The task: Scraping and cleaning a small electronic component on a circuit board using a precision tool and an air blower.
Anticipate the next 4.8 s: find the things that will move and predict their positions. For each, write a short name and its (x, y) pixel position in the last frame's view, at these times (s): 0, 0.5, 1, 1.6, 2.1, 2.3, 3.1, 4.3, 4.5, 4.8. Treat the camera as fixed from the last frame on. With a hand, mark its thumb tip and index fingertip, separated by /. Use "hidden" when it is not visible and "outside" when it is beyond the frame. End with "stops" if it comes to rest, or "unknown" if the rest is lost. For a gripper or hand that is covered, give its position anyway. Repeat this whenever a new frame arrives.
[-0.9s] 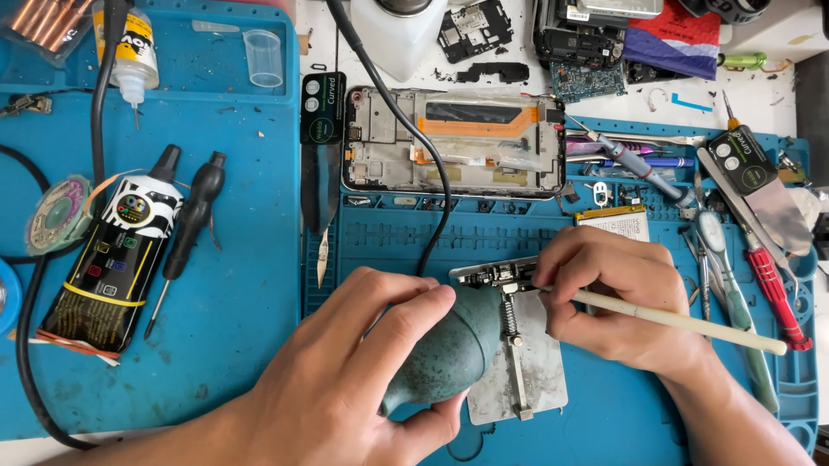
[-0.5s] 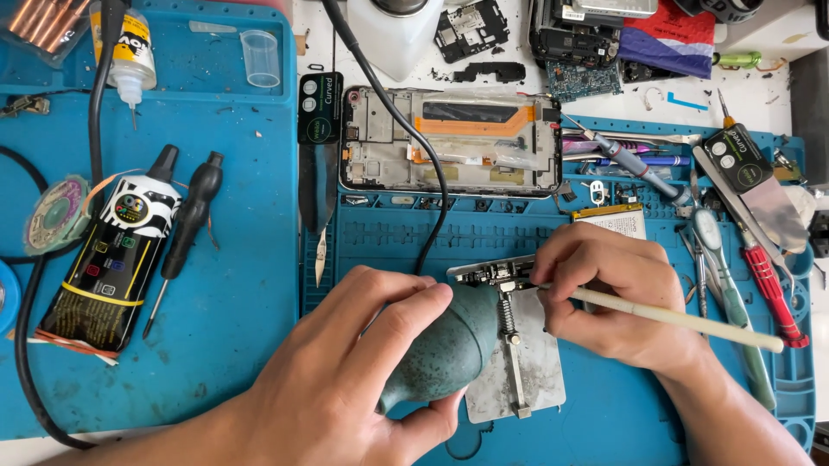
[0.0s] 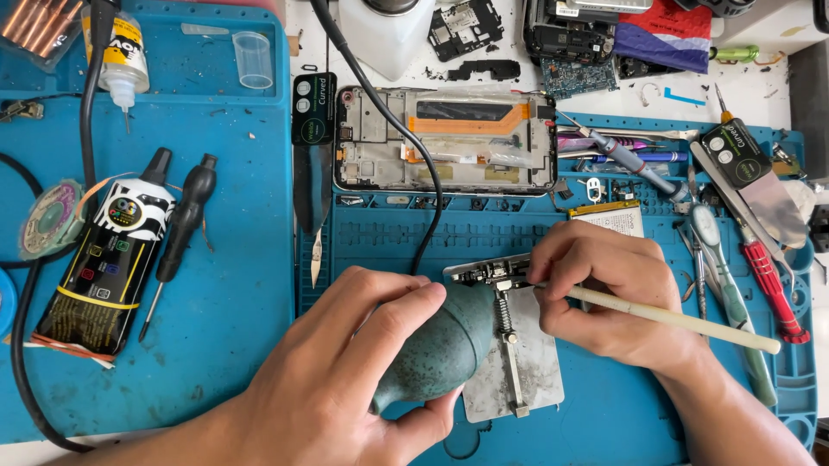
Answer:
green rubber air blower bulb: (434, 346) (432, 346) (434, 346) (434, 346) (435, 346) (435, 348) (404, 308) (411, 319) stops
cream-handled precision tool: (658, 315) (656, 313) (654, 312) (657, 306) (652, 306) (660, 302) (657, 355) (626, 374) (630, 350) (633, 348)
left hand: (456, 390)/(446, 292) (455, 386)/(443, 291) (454, 385)/(447, 290) (455, 387)/(446, 290) (457, 386)/(450, 293) (456, 387)/(446, 294) (432, 363)/(399, 264) (437, 363)/(410, 267) stops
right hand: (537, 289)/(557, 303) (537, 288)/(553, 303) (530, 287)/(550, 304) (530, 288)/(550, 303) (528, 288)/(551, 303) (536, 285)/(561, 295) (544, 306)/(555, 302) (522, 301)/(535, 309) (519, 299)/(548, 302) (518, 293)/(537, 303)

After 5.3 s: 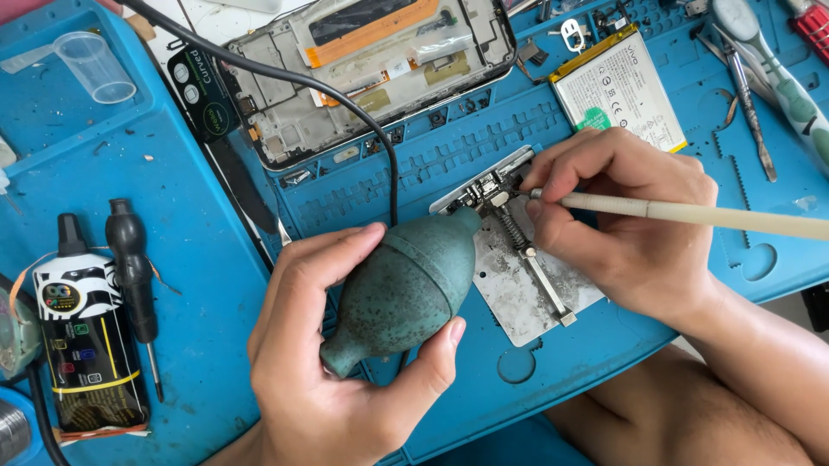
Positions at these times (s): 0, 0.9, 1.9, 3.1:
cream-handled precision tool: (686, 214) (597, 318) (664, 240) (675, 251)
right hand: (530, 198)/(557, 200) (502, 223)/(523, 224) (517, 200)/(551, 205) (520, 208)/(550, 208)

